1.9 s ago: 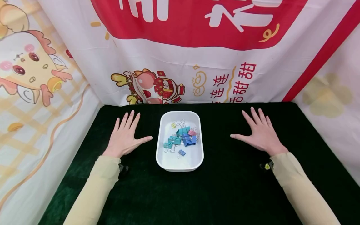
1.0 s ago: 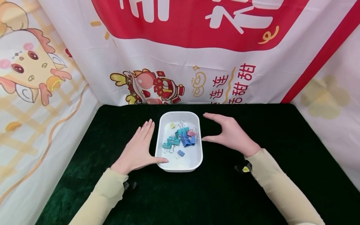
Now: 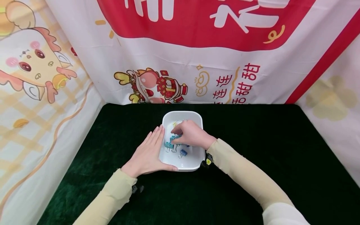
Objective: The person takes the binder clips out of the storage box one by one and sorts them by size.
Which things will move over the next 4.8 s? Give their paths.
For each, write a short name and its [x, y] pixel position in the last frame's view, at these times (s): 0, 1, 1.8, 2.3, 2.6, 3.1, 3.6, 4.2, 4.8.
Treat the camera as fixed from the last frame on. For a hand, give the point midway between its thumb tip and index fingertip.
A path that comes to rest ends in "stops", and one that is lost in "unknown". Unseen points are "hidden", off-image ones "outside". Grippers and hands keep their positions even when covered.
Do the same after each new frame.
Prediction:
large teal binder clip: [175, 139] [177, 144] [174, 136] [187, 118] [199, 110] [216, 110] [226, 119] [227, 132] [226, 130]
right hand: [169, 138] [170, 133] [173, 133] [187, 117] [200, 107] [217, 106] [225, 113] [224, 124] [221, 120]

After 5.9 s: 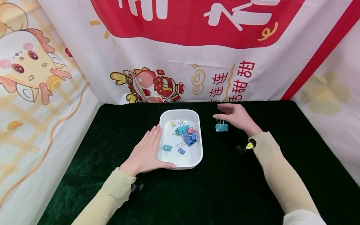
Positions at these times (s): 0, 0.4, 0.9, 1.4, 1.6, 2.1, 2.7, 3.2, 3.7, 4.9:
large blue binder clip: [188, 139] [188, 139] [188, 139] [188, 139] [187, 137] [186, 137] [181, 146] [182, 146] [181, 145] [188, 127]
right hand: [213, 111] [201, 114] [186, 127] [178, 136] [177, 136] [178, 138] [176, 136] [174, 138] [176, 143] [185, 123]

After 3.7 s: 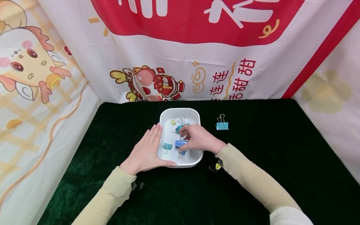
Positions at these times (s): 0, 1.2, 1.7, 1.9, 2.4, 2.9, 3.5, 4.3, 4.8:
large blue binder clip: [181, 144] [188, 125] [197, 121] [201, 122] [212, 123] [229, 127] [247, 127] [244, 124] [244, 123]
right hand: [176, 141] [185, 122] [193, 117] [197, 118] [209, 118] [227, 119] [245, 117] [240, 113] [241, 110]

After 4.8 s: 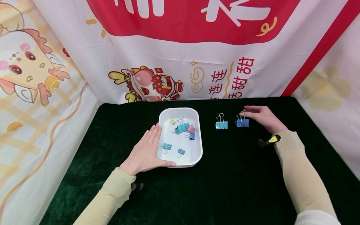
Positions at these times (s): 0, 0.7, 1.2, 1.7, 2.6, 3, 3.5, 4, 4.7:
large teal binder clip: [183, 128] [183, 128] [183, 128] [183, 128] [181, 133] [180, 134] [180, 140] [181, 139] [184, 128]
right hand: [240, 109] [221, 101] [198, 113] [184, 118] [176, 125] [175, 128] [175, 132] [178, 134] [179, 122]

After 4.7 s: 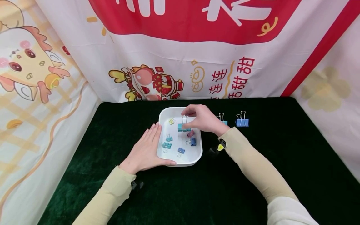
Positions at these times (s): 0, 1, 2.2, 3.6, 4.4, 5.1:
large teal binder clip: [184, 127] [220, 113] [267, 124] stops
right hand: [179, 121] [218, 105] [265, 114] [239, 91] [198, 116] [170, 141]

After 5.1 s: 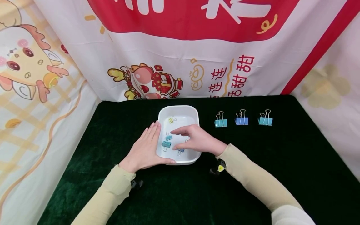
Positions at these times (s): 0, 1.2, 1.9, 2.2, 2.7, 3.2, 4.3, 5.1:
medium teal binder clip: [167, 144] [165, 147] [168, 148] [168, 148] [168, 147] [168, 142] [193, 113] [222, 118]
right hand: [169, 140] [161, 146] [162, 141] [163, 143] [163, 146] [163, 141] [191, 112] [219, 116]

